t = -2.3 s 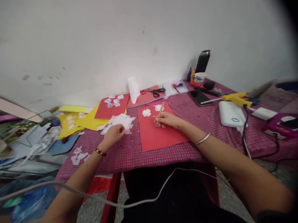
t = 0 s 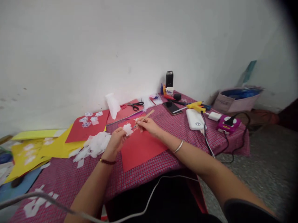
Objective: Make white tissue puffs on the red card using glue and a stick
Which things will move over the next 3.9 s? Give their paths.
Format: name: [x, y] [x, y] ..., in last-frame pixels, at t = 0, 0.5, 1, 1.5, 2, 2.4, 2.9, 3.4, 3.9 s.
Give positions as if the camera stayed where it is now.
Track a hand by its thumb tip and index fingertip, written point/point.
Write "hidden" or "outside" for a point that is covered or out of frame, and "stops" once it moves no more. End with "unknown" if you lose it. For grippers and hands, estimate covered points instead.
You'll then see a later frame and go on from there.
white tissue square: [129, 131] [131, 134] [131, 131] [130, 131] [131, 130] [133, 130] [136, 129] [143, 130] [143, 129]
left hand: [128, 133]/[125, 133] [132, 136]/[129, 135] [131, 133]/[128, 133] [130, 131]/[128, 131] [132, 132]/[131, 131] [133, 133]/[131, 131] [136, 134]/[135, 131] [140, 142]/[141, 139] [140, 142]/[142, 138]
right hand: [135, 121]/[136, 124] [133, 125]/[134, 127] [134, 126]/[134, 127] [134, 128]/[132, 128] [133, 125]/[132, 127] [133, 125]/[135, 128] [137, 119]/[139, 125] [141, 124]/[143, 128] [141, 124]/[142, 127]

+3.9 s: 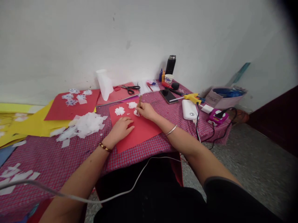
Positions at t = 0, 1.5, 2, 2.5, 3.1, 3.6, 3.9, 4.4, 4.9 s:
wooden stick: [139, 105] [143, 103] [138, 101] [140, 105] [135, 111] [136, 108] [138, 104] stops
white tissue square: hidden hidden hidden hidden hidden [103, 115] [118, 117] [121, 117] [122, 115]
left hand: [133, 126]/[135, 123] [137, 129]/[137, 123] [137, 129]/[137, 123] [132, 128]/[134, 124] [102, 129]/[102, 128] [102, 116]/[100, 117] [117, 117]/[114, 117] [120, 117]/[117, 117] [122, 115]/[119, 114]
right hand: [136, 108]/[136, 111] [139, 105]/[139, 107] [136, 106]/[136, 109] [133, 106]/[134, 111] [129, 115]/[132, 119] [128, 112]/[130, 115] [127, 107]/[126, 110] stops

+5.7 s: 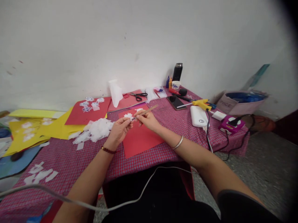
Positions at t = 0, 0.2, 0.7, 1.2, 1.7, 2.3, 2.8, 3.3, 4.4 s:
wooden stick: [146, 111] [146, 112] [144, 109] [151, 106] [150, 110] [150, 110] [147, 112] [143, 117] [144, 113]
white tissue square: [132, 120] [132, 119] [134, 118] [144, 115] [146, 118] [146, 118] hidden hidden hidden
left hand: [132, 120]/[130, 120] [132, 120]/[131, 120] [133, 120]/[132, 122] [139, 124]/[140, 116] [142, 131]/[142, 126] [141, 131]/[142, 127] [132, 127]/[134, 124] [119, 121]/[118, 118] [134, 121]/[133, 117]
right hand: [135, 116]/[135, 116] [134, 117]/[135, 118] [135, 116]/[135, 115] [142, 110]/[145, 114] [147, 114]/[148, 117] [146, 114]/[147, 115] [140, 116]/[143, 119] [137, 123]/[141, 125] [137, 115]/[136, 117]

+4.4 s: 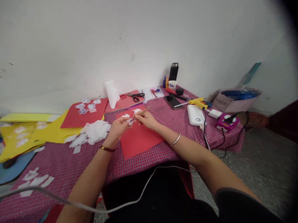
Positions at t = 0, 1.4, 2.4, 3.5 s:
white tissue square: [130, 121] [136, 119] [143, 120] [142, 119]
left hand: [131, 122]/[130, 118] [137, 123]/[136, 120] [142, 132]/[143, 126] [143, 133]/[143, 126]
right hand: [135, 116]/[134, 118] [136, 111]/[138, 116] [141, 115]/[141, 117] [142, 115]/[143, 116]

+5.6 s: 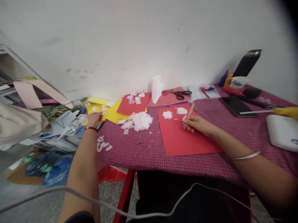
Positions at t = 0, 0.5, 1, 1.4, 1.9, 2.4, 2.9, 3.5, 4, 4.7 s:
wooden stick: [189, 115] [197, 110] [193, 114] [199, 108] [199, 110] [197, 107] [211, 102] [205, 105] [197, 109] [212, 105]
white tissue square: hidden [175, 115] [177, 119] [177, 117] [181, 116] [183, 114] [197, 112] [192, 115] [189, 117] hidden
right hand: [181, 122]/[185, 125] [190, 107]/[189, 111] [182, 114]/[184, 116] [186, 110]/[185, 113] [185, 111]/[184, 113] [189, 108]/[188, 110] [201, 102]/[203, 107] [196, 107]/[198, 111] [191, 111]/[192, 115] [198, 106]/[197, 105]

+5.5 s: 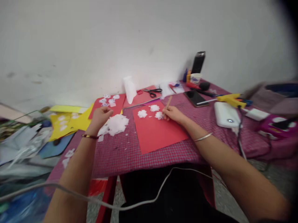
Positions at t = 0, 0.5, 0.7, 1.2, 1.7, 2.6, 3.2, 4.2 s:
white tissue square: [101, 138] [101, 138] [99, 139] [108, 127] [146, 116] [147, 114] [148, 114] [159, 112]
left hand: [113, 113]/[113, 116] [96, 136]/[97, 139] [99, 144]/[99, 147] [109, 126]/[108, 127] [147, 114]/[142, 116] [148, 115]/[144, 113] [149, 114]/[147, 114] [157, 115]/[157, 111]
right hand: [161, 111]/[163, 114] [160, 112]/[162, 115] [160, 112]/[161, 115] [158, 109]/[160, 112] [155, 107]/[154, 109] [155, 107]/[154, 108] [153, 110]/[154, 110] [162, 105]/[161, 108]

